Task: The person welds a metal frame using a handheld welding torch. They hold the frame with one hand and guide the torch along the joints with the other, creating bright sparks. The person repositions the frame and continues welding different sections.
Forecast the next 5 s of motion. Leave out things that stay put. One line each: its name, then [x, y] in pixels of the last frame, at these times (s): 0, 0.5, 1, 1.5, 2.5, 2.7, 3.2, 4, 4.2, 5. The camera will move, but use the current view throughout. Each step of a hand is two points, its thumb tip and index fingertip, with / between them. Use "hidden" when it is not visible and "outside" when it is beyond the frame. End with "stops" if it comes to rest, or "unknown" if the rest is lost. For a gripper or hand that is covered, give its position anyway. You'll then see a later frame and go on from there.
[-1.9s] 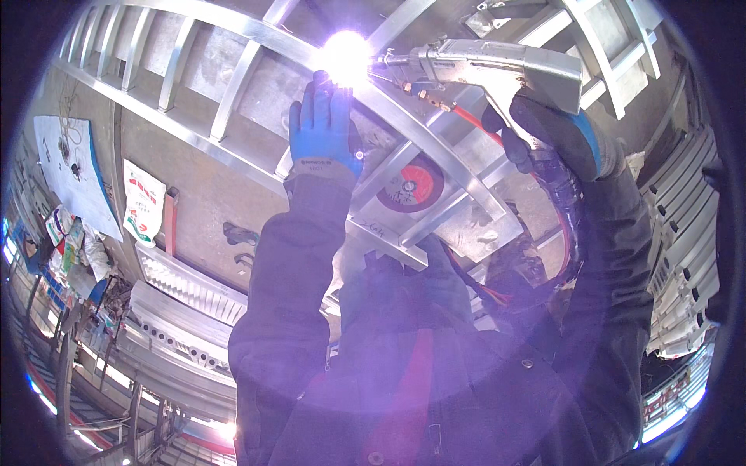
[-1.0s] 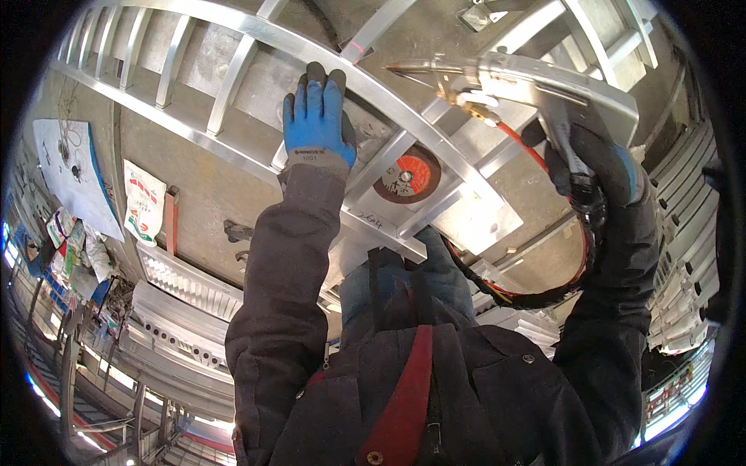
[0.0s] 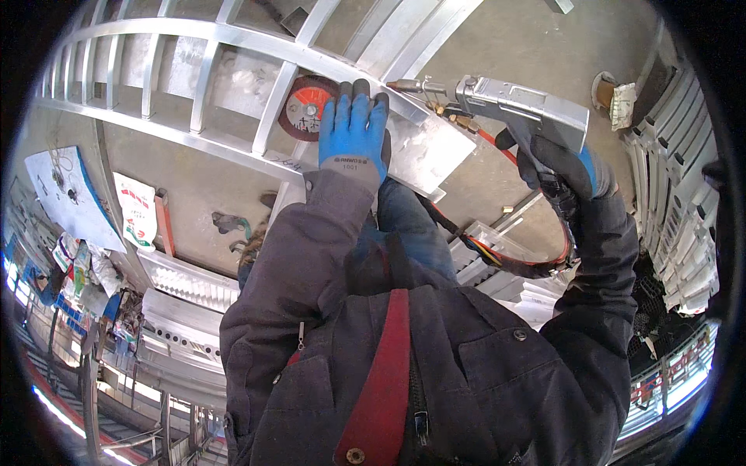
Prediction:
handheld welding torch with cable: [525, 114] [518, 102] [514, 97] [515, 92] [596, 161] [579, 199] [525, 297] [297, 402] [303, 381] [275, 377]
left hand: [384, 132]/[382, 94] [381, 133]/[380, 96] [378, 132]/[380, 97] [375, 132]/[376, 95] [375, 122]/[374, 88] [385, 92]/[379, 63] [362, 245]/[359, 211] [302, 334]/[292, 319] [312, 331]/[309, 312] [307, 353]/[307, 332]
right hand: [533, 143]/[509, 126] [528, 124]/[505, 117] [521, 122]/[503, 116] [524, 123]/[502, 114] [611, 189]/[578, 169] [589, 228]/[556, 210] [521, 323]/[497, 287] [312, 409]/[307, 390] [316, 393]/[313, 374] [283, 384]/[283, 373]

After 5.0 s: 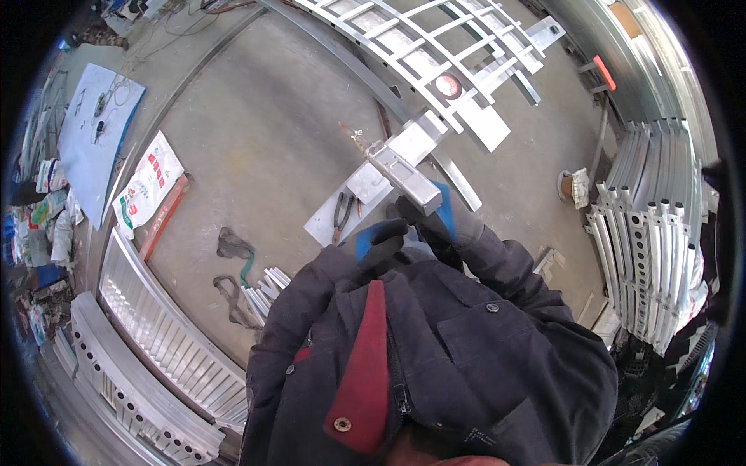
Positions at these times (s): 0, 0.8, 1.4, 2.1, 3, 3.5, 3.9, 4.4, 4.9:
handheld welding torch with cable: [402, 181] [348, 155] [349, 163] [224, 189] [385, 169] [438, 208] [383, 166] [380, 156] [425, 189]
left hand: [401, 239]/[401, 222] [379, 209]/[384, 195] [374, 211]/[387, 211] [243, 251]/[255, 235] [295, 169]/[307, 176] [305, 182]/[296, 192] [268, 137]/[260, 148] [257, 120]/[249, 131] [322, 117]/[302, 133]
right hand: [403, 203]/[401, 198] [364, 183]/[367, 161] [404, 230]/[403, 230] [297, 267]/[297, 269] [343, 169]/[334, 160] [420, 214]/[403, 188] [366, 164]/[353, 149] [361, 157]/[346, 143] [418, 186]/[413, 179]

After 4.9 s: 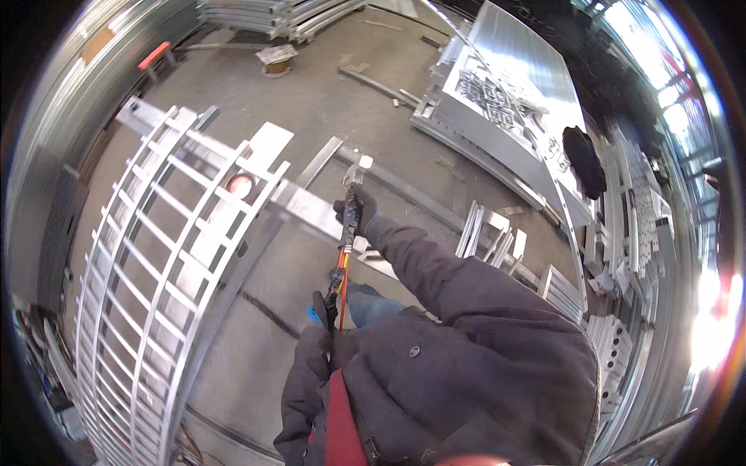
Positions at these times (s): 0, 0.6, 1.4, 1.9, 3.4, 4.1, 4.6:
handheld welding torch with cable: [356, 181] [340, 162] [336, 194] [333, 192] hidden hidden hidden
silver metal fence frame: [134, 297] [134, 297] [134, 297] [134, 297] [134, 297] [127, 383] [130, 387]
left hand: [314, 290]/[333, 306] [300, 324]/[306, 326] [327, 375]/[334, 377] [285, 387]/[294, 378] [172, 422]/[171, 417] [154, 427]/[155, 431] [155, 429]/[157, 430]
right hand: [356, 186]/[347, 194] [341, 167]/[339, 172] [328, 188]/[326, 194] [335, 216]/[345, 217] [185, 343]/[183, 323] [200, 327]/[201, 313] [192, 316]/[199, 301]

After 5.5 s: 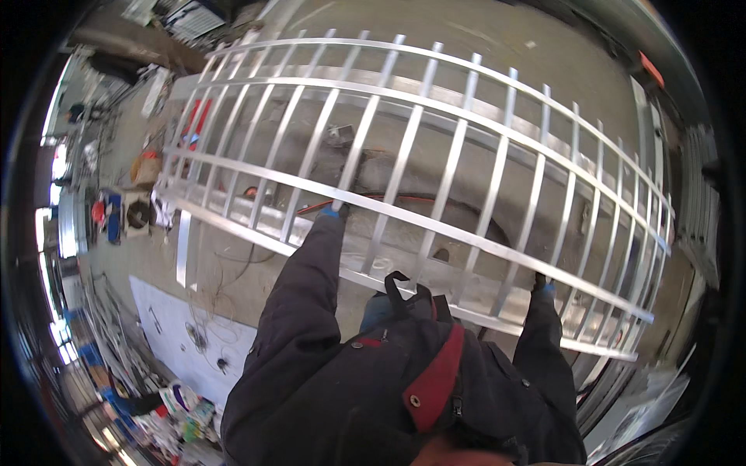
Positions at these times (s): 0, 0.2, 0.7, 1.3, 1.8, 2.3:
silver metal fence frame: [425, 169] [448, 178] [469, 187] [469, 188] [466, 187] [399, 162]
right hand: [537, 264]/[539, 267] [535, 264]/[539, 269] [535, 268]/[541, 273] [532, 273]/[536, 278] [535, 271]/[537, 276] [546, 263]/[556, 267]

